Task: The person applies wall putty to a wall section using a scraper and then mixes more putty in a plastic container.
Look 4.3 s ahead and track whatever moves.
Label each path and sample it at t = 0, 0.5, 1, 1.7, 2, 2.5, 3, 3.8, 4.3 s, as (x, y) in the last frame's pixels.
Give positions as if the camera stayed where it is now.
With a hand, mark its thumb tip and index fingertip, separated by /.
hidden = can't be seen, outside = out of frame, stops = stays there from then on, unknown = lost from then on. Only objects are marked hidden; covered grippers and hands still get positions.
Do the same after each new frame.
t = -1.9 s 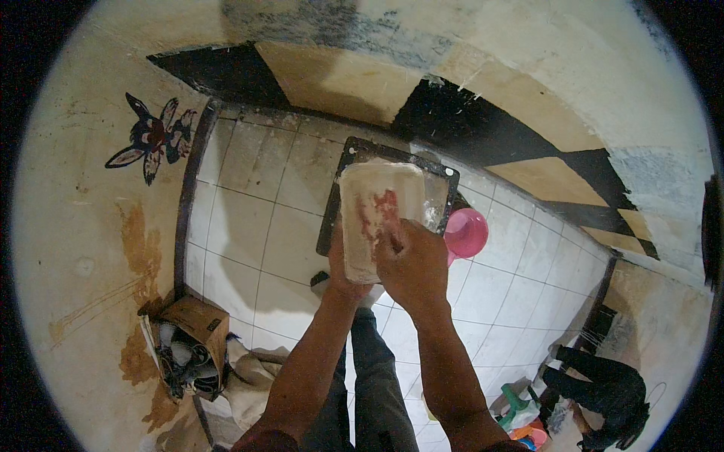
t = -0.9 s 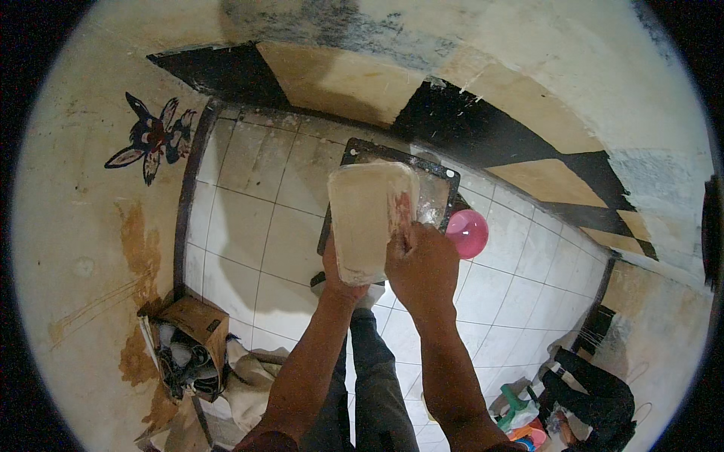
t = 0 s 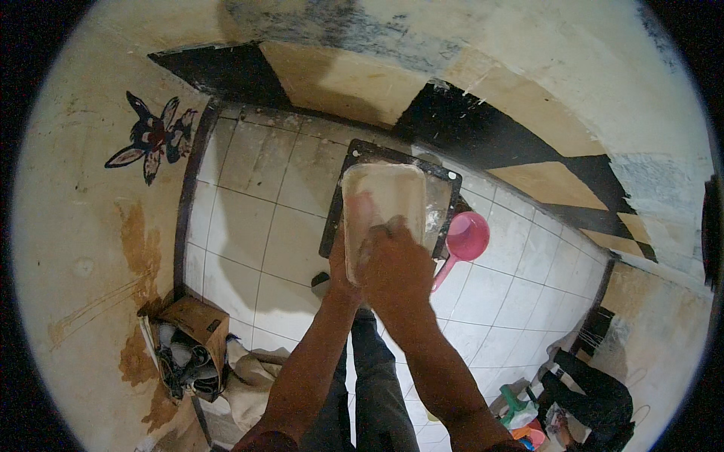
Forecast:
red putty scraper: (362, 212) (390, 201) (387, 207) (374, 210) (381, 214) (393, 220) (403, 220) (410, 220) (417, 211)
left hand: (347, 227)/(363, 204) (339, 225)/(359, 206) (339, 223)/(361, 206) (342, 220)/(362, 195) (364, 226)/(371, 196) (349, 223)/(369, 199) (341, 222)/(366, 205) stops
right hand: (369, 246)/(379, 239) (389, 224)/(396, 227) (400, 220)/(399, 232) (380, 229)/(392, 238) (382, 231)/(392, 241) (393, 241)/(400, 250) (407, 239)/(413, 246) (410, 238)/(416, 247) (415, 227)/(421, 242)

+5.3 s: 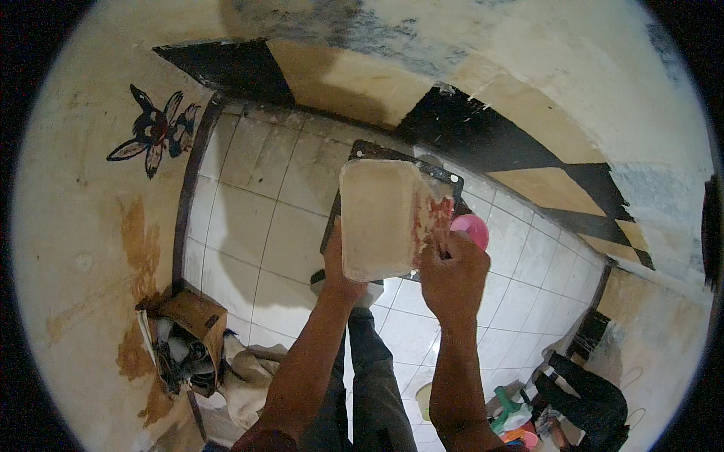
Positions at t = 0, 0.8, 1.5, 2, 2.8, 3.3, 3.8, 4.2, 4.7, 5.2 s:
rectangular plastic putty container: (379, 219) (380, 220) (385, 223) (384, 225) (364, 218) (357, 218) (348, 220) (362, 228) (366, 230) (352, 222)
red putty scraper: (434, 221) (405, 222) (397, 216) (400, 216) (394, 227) (399, 220) (416, 233) (430, 213) (452, 195) (477, 193)
left hand: (336, 223)/(363, 209) (348, 227)/(365, 208) (350, 229)/(371, 207) (344, 226)/(370, 210) (327, 225)/(353, 208) (319, 225)/(343, 206) (310, 228)/(332, 208) (315, 230)/(343, 212) (317, 230)/(348, 217) (310, 230)/(333, 213)
right hand: (432, 240)/(432, 254) (405, 242)/(411, 251) (398, 239)/(403, 246) (402, 233)/(408, 241) (395, 255)/(399, 253) (409, 251)/(408, 236) (421, 252)/(417, 244) (437, 231)/(432, 225) (459, 210)/(454, 205) (478, 208)/(474, 205)

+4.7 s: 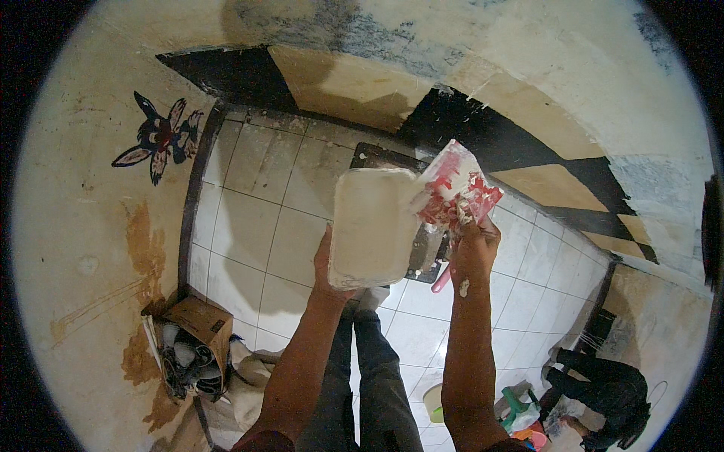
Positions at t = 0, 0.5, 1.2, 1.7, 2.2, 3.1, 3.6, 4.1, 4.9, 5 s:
rectangular plastic putty container: (373, 228) (359, 221) (322, 217) (324, 219) (328, 219) (346, 210) (377, 213) (410, 204) (569, 435) hidden
red putty scraper: (457, 192) (481, 189) (415, 204) (411, 212) (394, 207) (442, 211) (426, 222) (509, 183) (669, 188) hidden
left hand: (325, 229)/(355, 216) (317, 229)/(340, 213) (289, 231)/(310, 212) (289, 232)/(310, 212) (290, 233)/(313, 212) (307, 220)/(331, 203) (334, 225)/(366, 203) (336, 219)/(387, 184) outside/(500, 309) unknown
right hand: (464, 206)/(459, 202) (483, 205)/(478, 202) (418, 217)/(421, 211) (417, 222)/(416, 225) (402, 217)/(400, 211) (445, 222)/(441, 213) (431, 237)/(433, 240) (494, 225)/(493, 225) (671, 306)/(636, 267) unknown

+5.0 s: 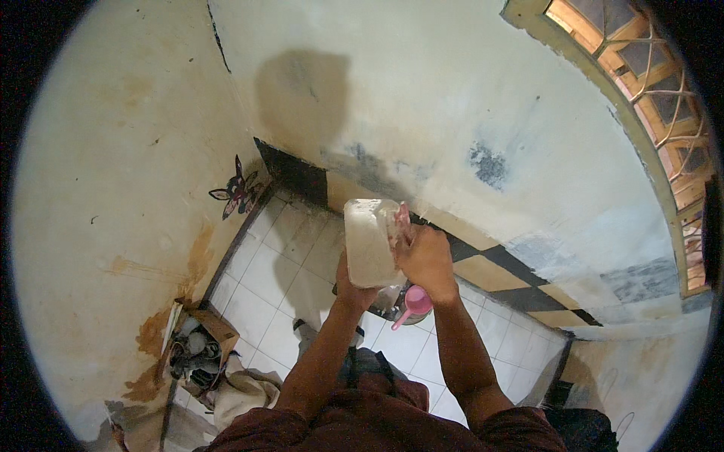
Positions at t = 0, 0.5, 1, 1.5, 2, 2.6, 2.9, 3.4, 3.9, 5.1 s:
rectangular plastic putty container: (374, 242) (336, 234) (277, 209) (255, 180) (284, 149) (295, 127) (280, 125) (269, 130) (268, 132) (259, 130)
red putty scraper: (400, 227) (350, 227) (289, 201) (282, 181) (284, 137) (310, 114) (295, 110) (262, 118) (292, 115) (275, 110)
left hand: (354, 258)/(371, 237) (303, 246)/(335, 229) (247, 212)/(280, 204) (232, 196)/(262, 173) (254, 151)/(285, 145) (269, 127)/(295, 122) (259, 122)/(284, 119) (249, 126)/(275, 125) (244, 132)/(270, 129) (235, 134)/(261, 127)
right hand: (401, 235)/(407, 238) (350, 238)/(362, 231) (287, 210)/(302, 203) (280, 184)/(293, 176) (289, 134)/(301, 130) (309, 113)/(321, 114) (291, 114)/(302, 106) (262, 116)/(276, 112) (287, 116)/(302, 113) (270, 119)/(282, 116)

